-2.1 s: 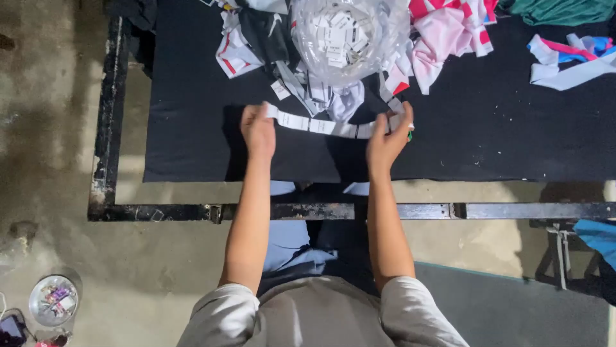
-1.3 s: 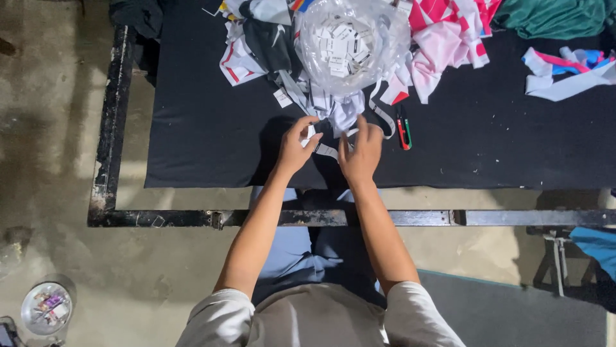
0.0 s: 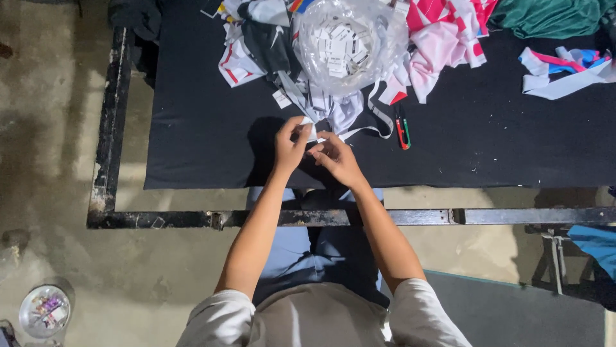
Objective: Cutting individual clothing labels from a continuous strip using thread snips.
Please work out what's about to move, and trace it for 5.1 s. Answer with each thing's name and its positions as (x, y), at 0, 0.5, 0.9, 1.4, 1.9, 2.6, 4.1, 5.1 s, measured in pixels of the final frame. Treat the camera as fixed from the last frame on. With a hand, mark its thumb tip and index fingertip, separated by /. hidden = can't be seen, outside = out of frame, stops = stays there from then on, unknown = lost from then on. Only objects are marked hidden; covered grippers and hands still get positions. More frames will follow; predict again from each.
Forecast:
white printed label strip: (327, 137) (326, 136) (341, 116) (339, 114) (333, 121) (358, 123) (331, 136) (339, 119)
left hand: (308, 126)/(307, 121) (313, 135)/(320, 140) (296, 126)/(304, 132) (283, 123)/(292, 127) (279, 115)/(277, 112) (303, 124)/(302, 115) (290, 114)/(286, 110) (306, 121)/(306, 118)
right hand: (316, 154)/(315, 135) (331, 139)/(324, 126) (387, 126)/(380, 105) (377, 127)/(390, 108) (371, 125)/(370, 122) (365, 128)/(370, 115) (329, 138)/(331, 137) (380, 122)/(378, 124)

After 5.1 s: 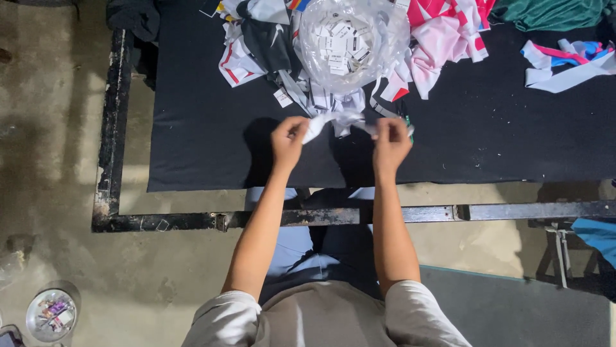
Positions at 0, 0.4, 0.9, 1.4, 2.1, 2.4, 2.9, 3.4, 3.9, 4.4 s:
white printed label strip: (342, 119) (335, 131) (332, 132) (322, 123) (322, 122) (324, 128) stops
red and green thread snips: (410, 130) (410, 129) (409, 127) (381, 131) (331, 139) (334, 137) (338, 134) (349, 123) (342, 129) (340, 133)
left hand: (308, 121)/(308, 119) (280, 111)/(278, 107) (294, 116)/(284, 104) (304, 121)/(295, 106) (315, 128)/(317, 120) (322, 133)/(323, 123) (316, 129)/(314, 115) (314, 129)/(309, 112) (315, 128)/(311, 109) (322, 133)/(319, 115)
right hand: (383, 121)/(380, 122) (391, 134)/(413, 119) (406, 134)/(411, 132) (385, 127)/(379, 124) (325, 148)/(322, 124) (330, 143)/(327, 121) (325, 144)/(330, 129) (342, 130)/(344, 124) (353, 123)/(342, 133) (343, 128)/(343, 139)

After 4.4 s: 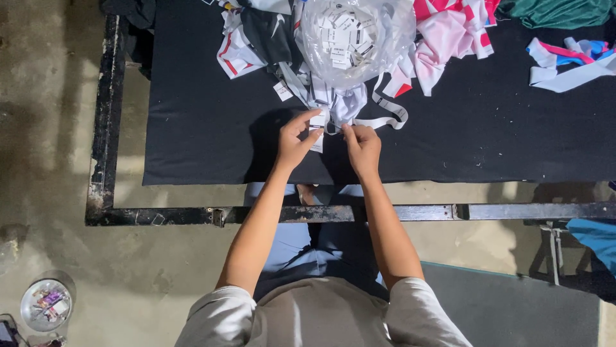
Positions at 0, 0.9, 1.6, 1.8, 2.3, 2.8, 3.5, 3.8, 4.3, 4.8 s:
red and green thread snips: (342, 129) (335, 133) (335, 135) (335, 133) (334, 134) (333, 134) (333, 135) (333, 135) (401, 123) (419, 117)
left hand: (323, 129)/(321, 110) (330, 138)/(333, 118) (330, 139)/(333, 119) (330, 139)/(332, 118) (329, 139)/(332, 118) (331, 140)/(334, 120) (332, 142)/(336, 120) (330, 141)/(335, 118) (323, 129)/(323, 107) (326, 131)/(326, 110)
right hand: (345, 125)/(344, 136) (337, 126)/(338, 141) (336, 129)/(338, 140) (337, 129)/(339, 141) (335, 129)/(339, 141) (337, 130)/(340, 140) (336, 131)/(338, 140) (338, 131)/(340, 140) (414, 121)/(404, 116) (406, 126)/(430, 122)

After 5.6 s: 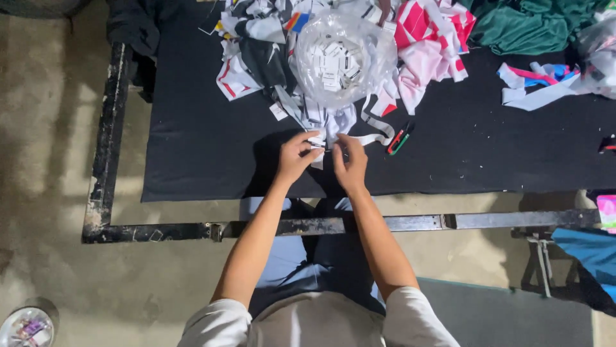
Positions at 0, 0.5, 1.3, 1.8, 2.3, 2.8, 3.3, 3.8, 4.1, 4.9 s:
single white cut label: hidden hidden (334, 146) (353, 109) (343, 66) hidden hidden hidden hidden hidden
left hand: (324, 149)/(321, 131) (310, 140)/(303, 130) (306, 137)/(297, 130) (306, 143)/(306, 135) (308, 143)/(307, 133) (311, 140)/(312, 136) (323, 151)/(324, 155) (236, 131)/(254, 144) (296, 133)/(288, 125) (316, 147)/(303, 135)
right hand: (336, 145)/(337, 134) (320, 153)/(318, 152) (338, 145)/(336, 142) (356, 111)/(353, 110) (324, 66)/(336, 80) (321, 155)/(323, 137) (320, 164)/(327, 129) (374, 141)/(380, 124) (340, 151)/(338, 143) (325, 157)/(328, 154)

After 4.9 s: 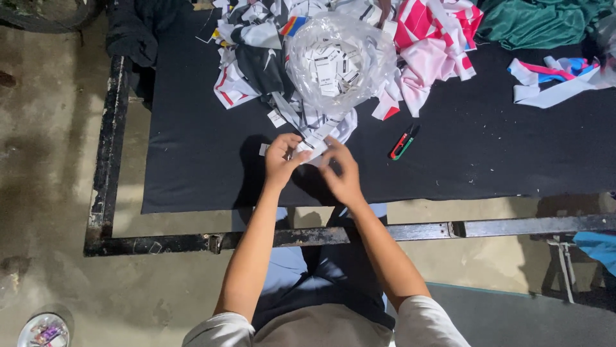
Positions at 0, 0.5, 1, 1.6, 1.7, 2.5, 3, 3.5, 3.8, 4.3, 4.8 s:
white printed label strip: (313, 147) (323, 171) (310, 160) (326, 171) (324, 174) (310, 159) (325, 162) (324, 149) (321, 140) (316, 150) (316, 155)
left hand: (312, 153)/(299, 141) (327, 184)/(329, 168) (315, 150)/(312, 143) (332, 183)/(330, 193) (328, 173)/(330, 181) (314, 153)/(311, 144) (331, 166)/(331, 152) (334, 167)/(333, 160) (342, 171)/(321, 134) (246, 143)/(248, 124) (293, 152)/(296, 121)
right hand: (321, 164)/(324, 162) (338, 149)/(337, 140) (305, 183)/(298, 177) (344, 147)/(347, 137) (346, 146)/(340, 142) (309, 179)/(304, 182) (348, 149)/(344, 137) (355, 149)/(363, 126) (349, 152)/(353, 128) (384, 144)/(386, 134) (310, 174)/(318, 148)

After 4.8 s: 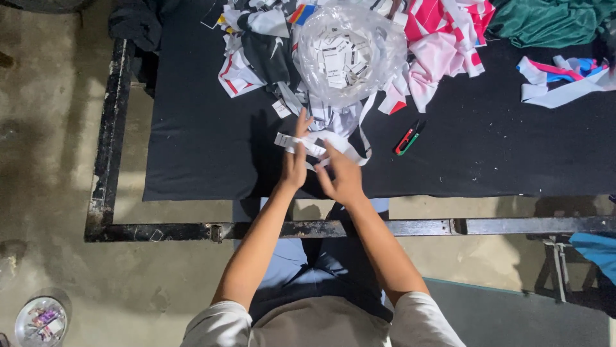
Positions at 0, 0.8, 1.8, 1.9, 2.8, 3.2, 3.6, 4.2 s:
white printed label strip: (322, 147) (320, 142) (327, 136) (331, 135) (324, 129) (325, 124) (329, 130) (328, 148)
left hand: (299, 144)/(303, 112) (309, 141)/(306, 114) (329, 148)/(321, 158) (317, 146)/(309, 152) (327, 150)/(316, 116) (284, 132)/(261, 111) (277, 130)/(257, 113) (295, 133)/(277, 113)
right hand: (316, 166)/(324, 140) (322, 161)/(340, 126) (337, 153)/(362, 121) (340, 152)/(363, 123) (329, 158)/(358, 121) (360, 145)/(394, 121) (367, 143)/(414, 127) (358, 145)/(396, 119)

